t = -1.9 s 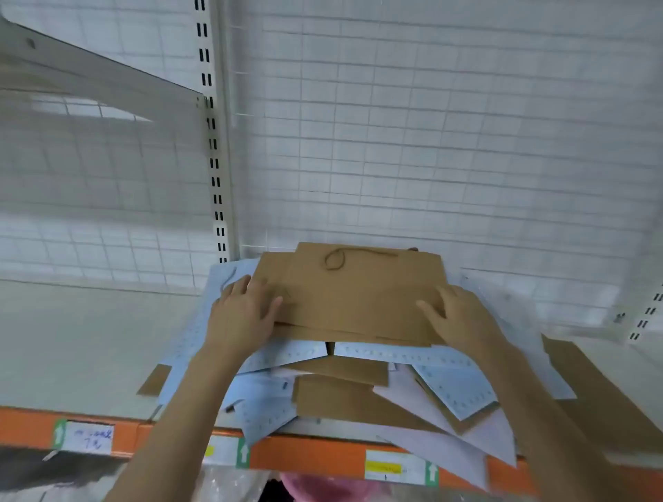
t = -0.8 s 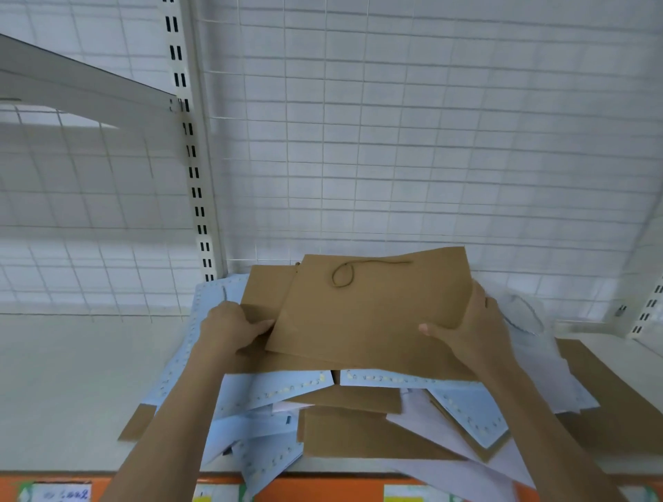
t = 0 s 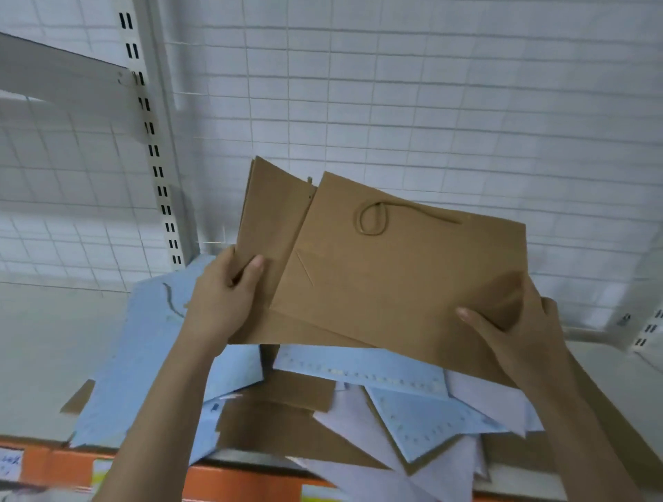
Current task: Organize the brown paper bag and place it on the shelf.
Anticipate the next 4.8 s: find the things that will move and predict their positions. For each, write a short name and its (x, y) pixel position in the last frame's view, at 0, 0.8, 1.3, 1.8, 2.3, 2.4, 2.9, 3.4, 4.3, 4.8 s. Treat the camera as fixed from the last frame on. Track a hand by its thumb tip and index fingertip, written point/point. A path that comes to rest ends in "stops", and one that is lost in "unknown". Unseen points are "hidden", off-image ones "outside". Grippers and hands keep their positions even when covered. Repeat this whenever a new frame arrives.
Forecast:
brown paper bag with looped cord handle: (404, 274) outside outside outside outside outside outside outside outside outside
plain brown paper bag: (275, 243) outside outside outside outside outside outside outside outside outside
left hand: (258, 250)/(257, 257) (514, 328)/(519, 323) outside outside outside outside outside outside outside outside
right hand: (458, 310)/(519, 267) outside outside outside outside outside outside outside outside outside

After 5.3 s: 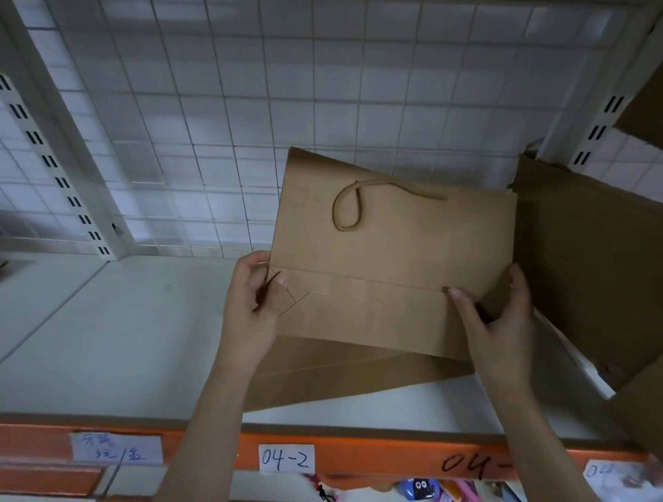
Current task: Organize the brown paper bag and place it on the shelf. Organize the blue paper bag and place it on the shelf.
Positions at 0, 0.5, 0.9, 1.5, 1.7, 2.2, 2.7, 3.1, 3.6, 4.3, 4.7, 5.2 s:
brown paper bag with looped cord handle: (394, 261) (398, 273) (407, 264) (377, 326) (367, 328) (371, 323) (382, 321) (391, 304) stops
plain brown paper bag: (337, 367) (330, 359) (345, 358) (279, 325) hidden hidden hidden hidden hidden hidden hidden hidden
left hand: (283, 273)/(278, 257) (241, 334)/(212, 337) (266, 315)/(249, 331) (263, 294)/(273, 308) (280, 306)/(280, 301) (290, 304)/(284, 294) (238, 302)/(232, 296) outside outside outside outside outside
right hand: (454, 290)/(512, 259) (474, 287)/(485, 275) (503, 285)/(513, 265) (459, 319)/(475, 307) (451, 319)/(467, 323) (458, 315)/(469, 319) (387, 338)/(396, 332) (159, 351)/(167, 339) (33, 345)/(52, 333) outside outside outside

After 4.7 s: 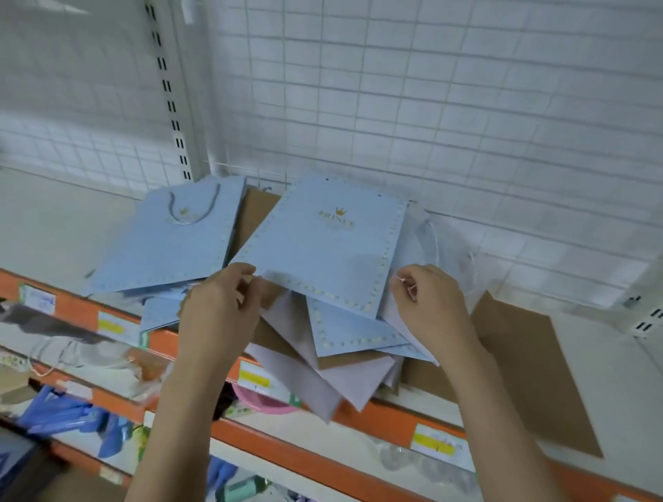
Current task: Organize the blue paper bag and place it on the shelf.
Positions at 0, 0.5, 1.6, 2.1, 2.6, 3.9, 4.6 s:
blue PRINCE bag without handle: (326, 243) (329, 240) (305, 233) (425, 280) (658, 401) outside outside
blue PRINCE bag with silver rope handle: (171, 238) (171, 238) (158, 227) (276, 244) (529, 358) outside outside
left hand: (255, 277)/(253, 264) (227, 247)/(230, 243) (128, 223)/(118, 218) (240, 228)/(227, 223) (452, 315)/(440, 306) outside outside
right hand: (394, 276)/(396, 276) (318, 246)/(377, 260) (286, 243)/(329, 242) (413, 289)/(446, 302) outside outside outside

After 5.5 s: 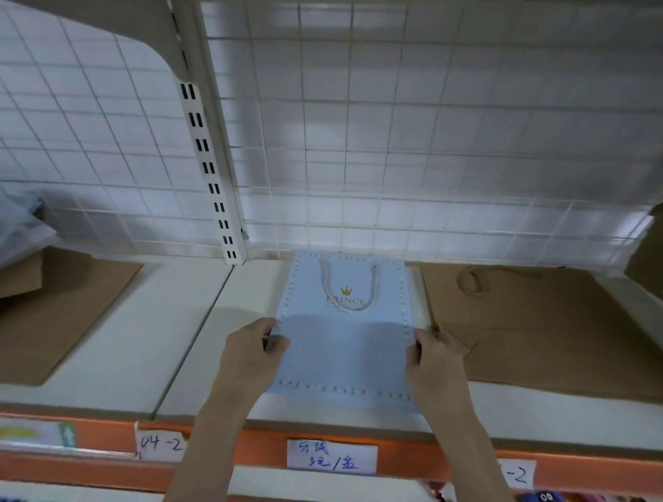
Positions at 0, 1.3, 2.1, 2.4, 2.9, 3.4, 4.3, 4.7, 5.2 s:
blue PRINCE bag with silver rope handle: (345, 329) (411, 311) stops
translucent white gift bag: (21, 228) (21, 228) (36, 264) (60, 263) (47, 257) (58, 262) (221, 313) (193, 322) (201, 314)
blue PRINCE paper bag: outside outside outside outside outside outside outside outside (21, 311)
left hand: (280, 330)/(275, 313) outside outside outside outside outside outside outside outside
right hand: (417, 342)/(410, 339) (54, 334)/(73, 325) outside outside outside outside/(26, 279) (241, 327)/(262, 322) (199, 327)/(235, 310) (197, 321)/(232, 323)

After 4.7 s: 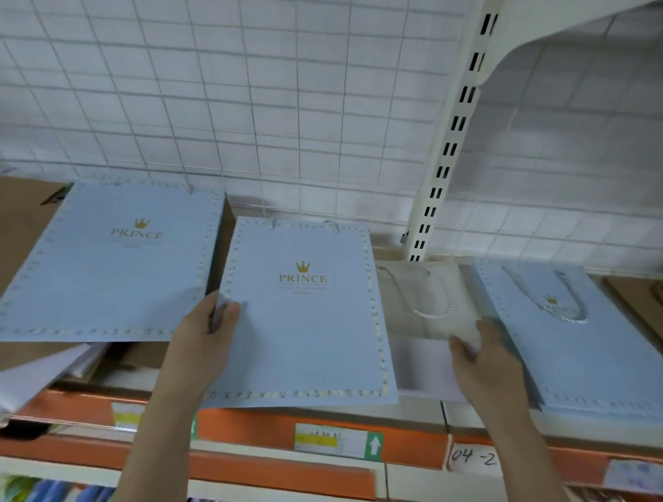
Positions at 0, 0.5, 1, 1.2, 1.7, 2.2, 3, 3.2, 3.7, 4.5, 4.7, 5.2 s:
translucent white gift bag: (430, 329) (441, 323) (380, 328) stops
blue PRINCE paper bag: (302, 313) (327, 315) (510, 337) (548, 329) (567, 332) (564, 333) hidden hidden hidden hidden hidden hidden
blue PRINCE paper bag: (122, 261) (122, 261) (122, 261) (122, 261) (122, 261) (122, 261) (122, 261) (122, 261) (174, 267) (240, 295) (239, 294) (229, 293)
brown paper bag with cord handle: (223, 248) (223, 248) (223, 248) (223, 248) (223, 248) (223, 248) (223, 248) (223, 248) (223, 248) (223, 248) (93, 272) (86, 257)
left hand: (239, 299)/(229, 317) (259, 303)/(248, 330) (459, 316)/(462, 311) (502, 313)/(500, 304) (527, 327)/(534, 343) (486, 317)/(472, 318) (60, 331)/(69, 339) (23, 321)/(36, 330) outside/(11, 306) (90, 241)/(38, 188) (43, 276)/outside (4, 256)/outside
right hand: (453, 336)/(474, 319) (437, 329)/(460, 332) (632, 363)/(629, 352) outside outside/(660, 371) (598, 351)/(600, 332) (239, 326)/(249, 313) (207, 296)/(218, 289) (132, 288)/(201, 275) (222, 322)/(257, 312) (216, 319)/(256, 312) (210, 319)/(229, 305)

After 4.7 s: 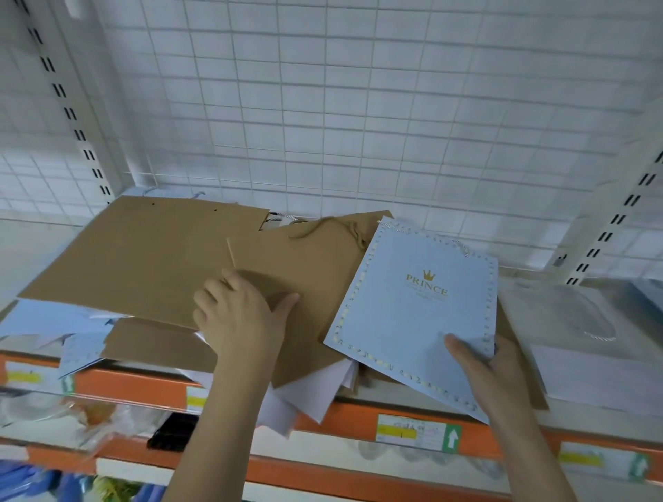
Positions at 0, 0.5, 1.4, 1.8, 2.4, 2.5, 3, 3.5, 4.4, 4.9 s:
blue PRINCE paper bag: (420, 313) (425, 311) outside outside outside outside outside outside outside outside
brown paper bag with cord handle: (302, 290) (304, 284) outside outside outside outside outside outside outside outside
left hand: (293, 293)/(223, 278) (294, 275)/(282, 262) (627, 361)/(631, 357) outside outside outside outside outside outside outside
right hand: (444, 337)/(461, 331) (452, 337)/(461, 324) outside outside outside outside outside outside outside outside

